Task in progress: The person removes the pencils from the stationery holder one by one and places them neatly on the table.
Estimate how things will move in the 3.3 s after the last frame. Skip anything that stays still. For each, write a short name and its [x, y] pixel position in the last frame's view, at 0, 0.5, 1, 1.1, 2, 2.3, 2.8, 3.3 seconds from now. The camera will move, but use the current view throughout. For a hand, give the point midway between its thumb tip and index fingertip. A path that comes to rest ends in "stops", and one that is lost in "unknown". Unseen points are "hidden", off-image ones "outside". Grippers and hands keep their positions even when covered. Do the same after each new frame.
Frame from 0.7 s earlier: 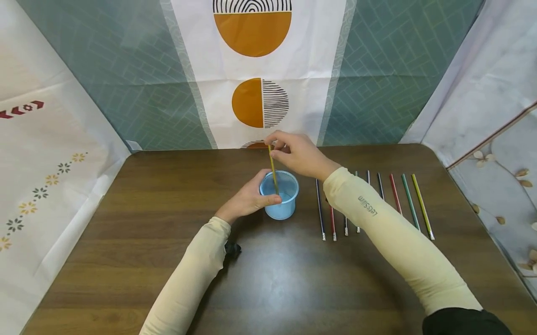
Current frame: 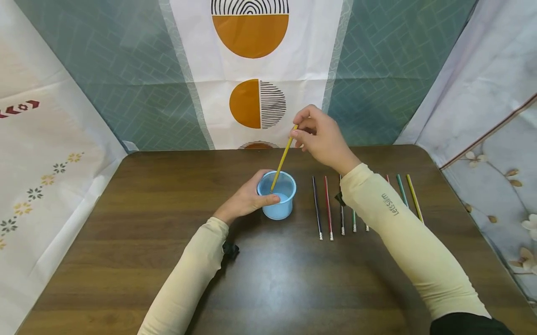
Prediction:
yellow pencil: [284, 157] [318, 143] [364, 147] [376, 147] [433, 169] [436, 188] [433, 203] [432, 205]
right hand: [291, 128] [325, 107] [371, 108] [384, 108] [430, 130] [428, 151] [419, 171] [416, 174]

